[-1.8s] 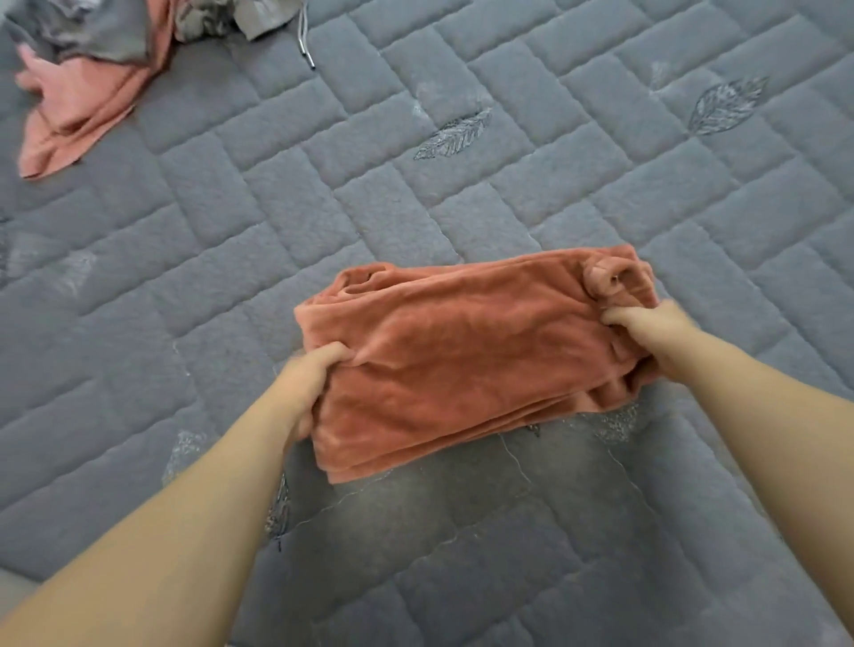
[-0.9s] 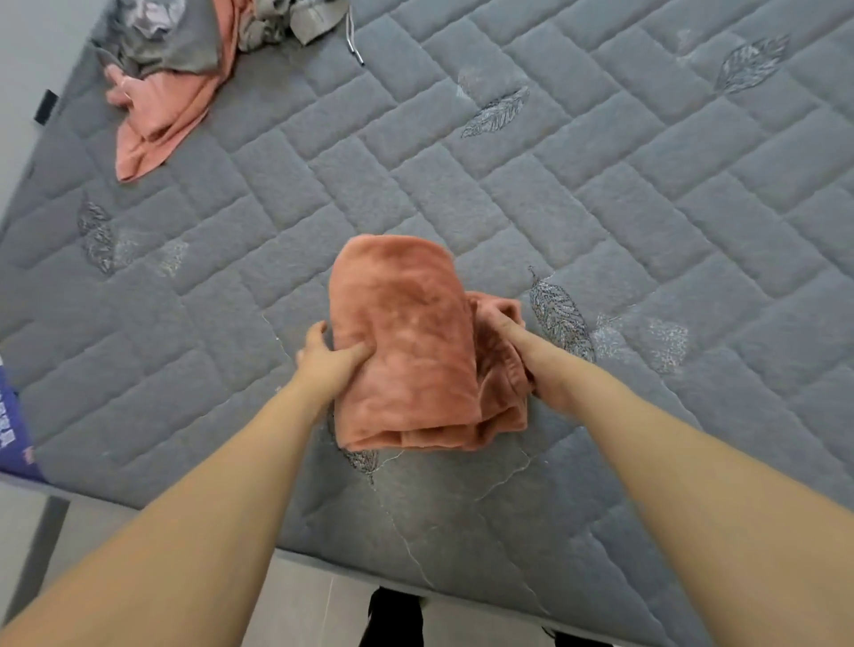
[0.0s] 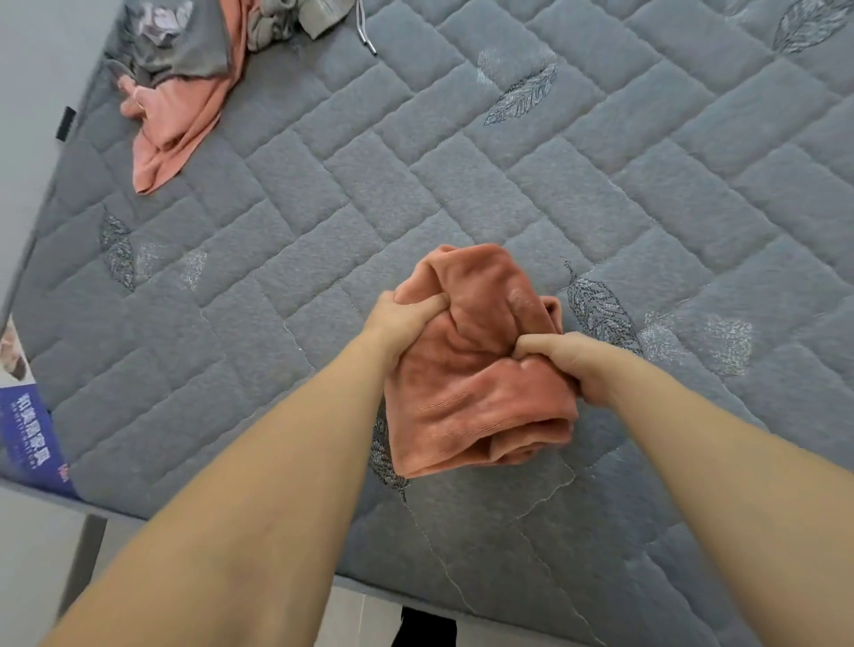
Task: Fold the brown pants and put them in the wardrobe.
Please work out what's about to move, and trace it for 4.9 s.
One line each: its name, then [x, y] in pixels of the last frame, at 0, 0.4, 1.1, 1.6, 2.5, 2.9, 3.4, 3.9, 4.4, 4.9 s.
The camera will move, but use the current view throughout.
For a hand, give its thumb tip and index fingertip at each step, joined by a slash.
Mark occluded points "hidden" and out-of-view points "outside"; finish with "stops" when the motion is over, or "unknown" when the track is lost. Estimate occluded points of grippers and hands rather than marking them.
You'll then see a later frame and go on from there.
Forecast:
brown plush pants: [476, 363] [352, 408] hidden hidden hidden hidden hidden hidden hidden hidden
left hand: [457, 294]/[430, 303] [252, 376]/[248, 396] unknown
right hand: [508, 355]/[513, 356] [336, 403]/[357, 407] unknown

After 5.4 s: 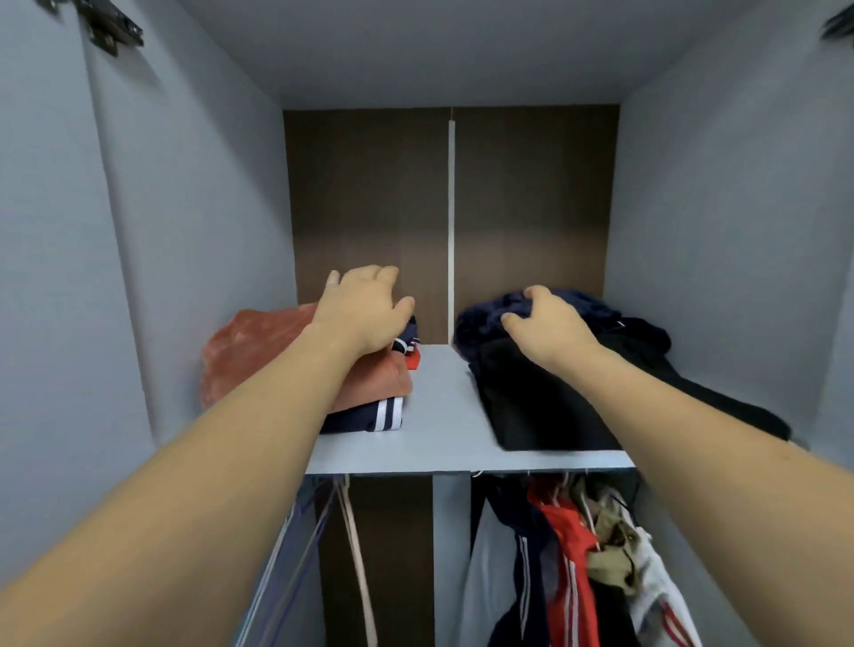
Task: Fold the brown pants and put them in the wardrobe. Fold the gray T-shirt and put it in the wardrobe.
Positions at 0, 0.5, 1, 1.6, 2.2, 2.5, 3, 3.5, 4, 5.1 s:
left hand: [407, 294]/[392, 267] [576, 368]/[558, 322] unknown
right hand: [507, 311]/[525, 293] [718, 420]/[739, 362] unknown

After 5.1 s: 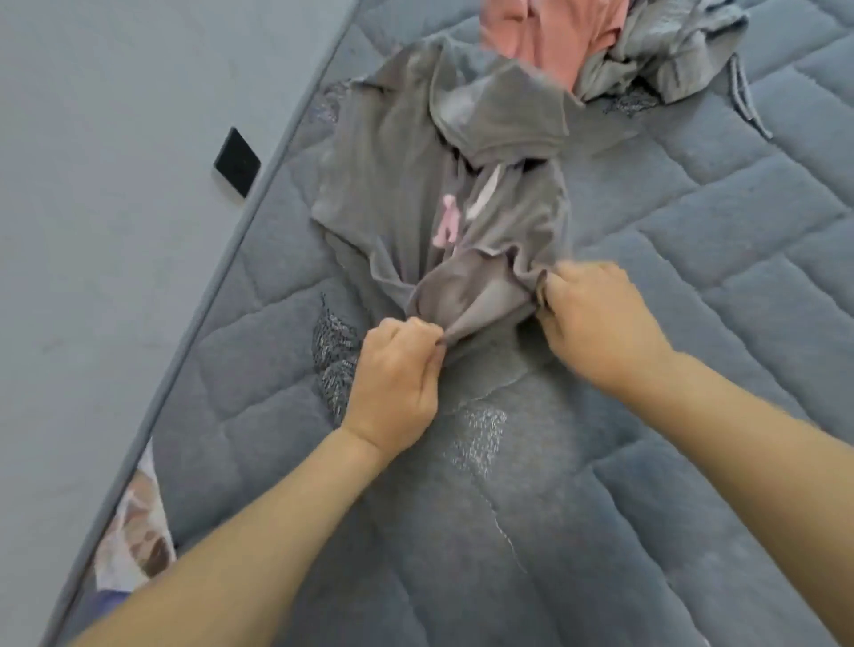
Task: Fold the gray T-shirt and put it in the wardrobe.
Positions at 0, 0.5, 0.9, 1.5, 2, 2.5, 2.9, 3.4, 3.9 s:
gray printed T-shirt: [447, 200] [428, 547] [429, 530] [452, 541] outside [466, 556] [518, 505] [504, 492] [495, 492]
left hand: [436, 341]/[433, 348] [348, 466]/[316, 453] [316, 430]/[309, 439] [389, 531]/[381, 533] [671, 547]/[619, 500] [386, 487]/[369, 401] [412, 302]/[410, 273] [550, 564]/[537, 559] [421, 617]/[396, 590]
right hand: [543, 303]/[554, 309] [453, 459]/[499, 402] [592, 466]/[607, 478] [586, 522]/[577, 534] outside [656, 509]/[686, 482] [816, 405]/[834, 360] outside/[832, 481] [618, 619]/[614, 637]

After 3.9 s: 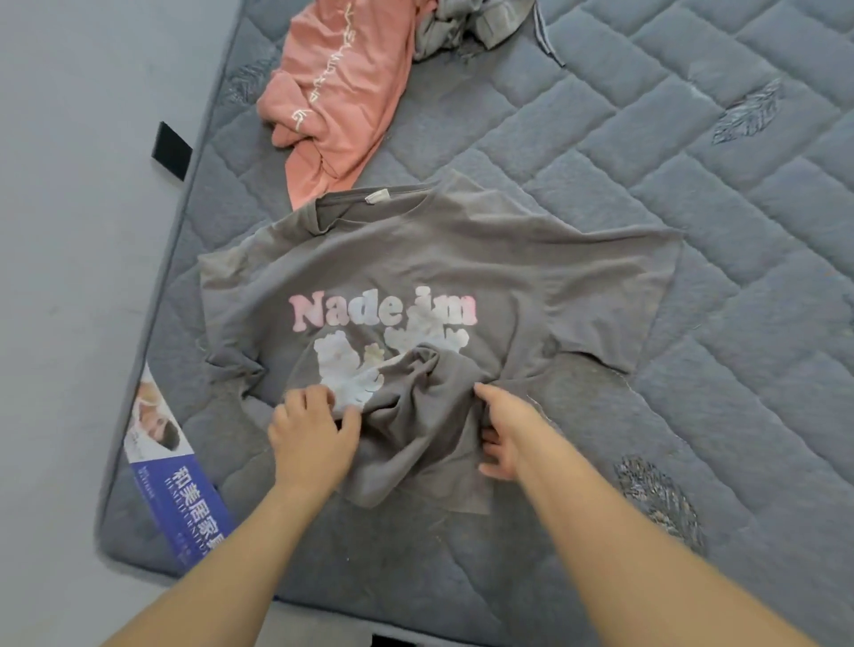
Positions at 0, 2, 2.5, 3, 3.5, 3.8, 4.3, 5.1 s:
gray printed T-shirt: [394, 340] [413, 414] [402, 380] [456, 303] [448, 302] [448, 302] [470, 309] [465, 321]
left hand: [349, 415]/[331, 405] [281, 406]/[268, 382] [319, 223]/[306, 220] [420, 163]/[404, 132] [417, 167]/[403, 132] [414, 160]/[397, 130] [438, 263]/[422, 226] [225, 210]/[229, 237]
right hand: [470, 389]/[475, 406] [536, 421]/[546, 412] [478, 227]/[491, 219] [512, 167]/[538, 133] [514, 165]/[540, 134] [611, 149]/[634, 125] [764, 167]/[801, 132] [357, 226]/[361, 190]

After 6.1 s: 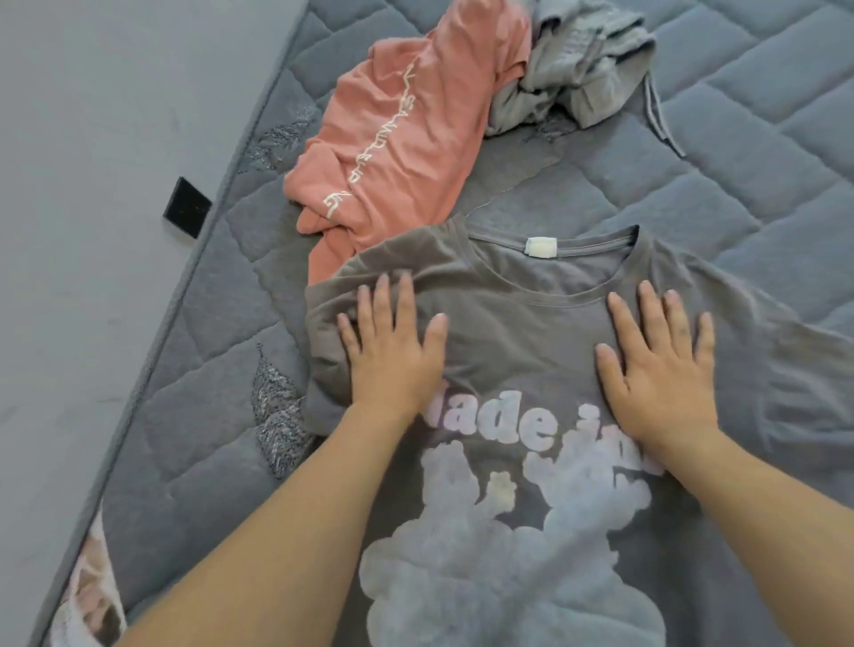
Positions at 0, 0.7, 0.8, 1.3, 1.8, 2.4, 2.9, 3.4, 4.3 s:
gray printed T-shirt: [527, 474] [525, 490] [525, 490] [538, 508] [506, 483] [515, 455] [508, 466] [498, 490] [505, 496]
left hand: [439, 323]/[404, 277] [522, 372]/[487, 321] [520, 370]/[484, 319] [519, 365]/[489, 314] [448, 293]/[439, 251] [467, 279]/[454, 229] [451, 266]/[448, 233] [423, 357]/[416, 325] [457, 329]/[441, 278]
right hand: [608, 345]/[622, 299] [634, 346]/[648, 299] [711, 357]/[739, 313] [768, 360]/[795, 345] [587, 303]/[619, 250] [642, 277]/[660, 244] [653, 243]/[655, 247] [649, 401]/[641, 376] [581, 330]/[600, 289]

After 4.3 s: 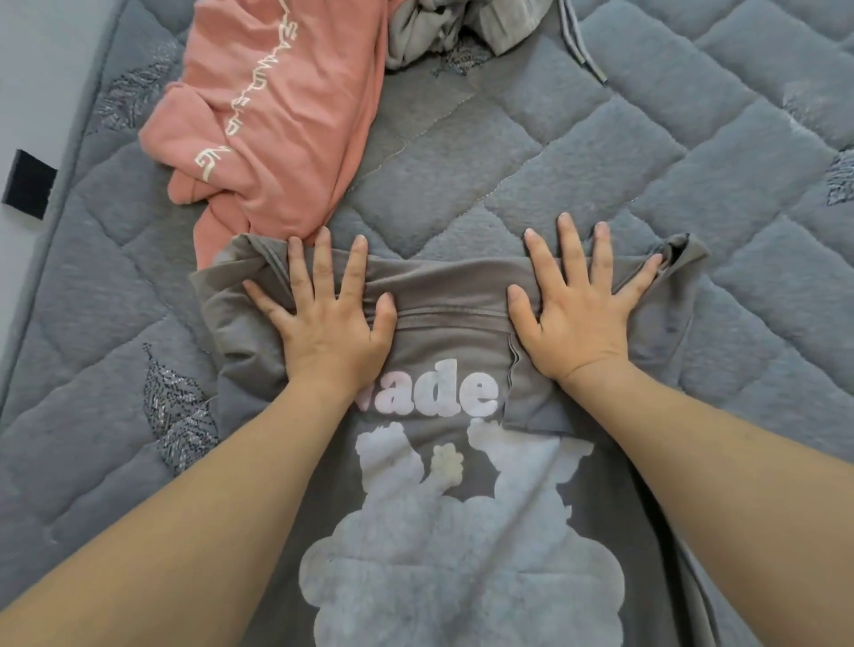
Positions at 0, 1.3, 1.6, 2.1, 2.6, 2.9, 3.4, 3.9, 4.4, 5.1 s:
gray printed T-shirt: [454, 474] [451, 529] [433, 464] [466, 375] [463, 400] [438, 396] [417, 415] [431, 409] outside outside
left hand: [383, 300]/[358, 245] outside/[263, 639] [180, 501]/[173, 513] [262, 367]/[232, 365] [303, 408]/[281, 419] [180, 390]/[176, 419] [244, 415]/[232, 425] [262, 415]/[242, 427] unknown
right hand: [515, 285]/[532, 239] outside [682, 449]/[625, 413] [630, 356]/[694, 368] [473, 350]/[500, 296] [285, 308]/[315, 232] [250, 262]/[291, 268] [238, 238]/[256, 267] unknown

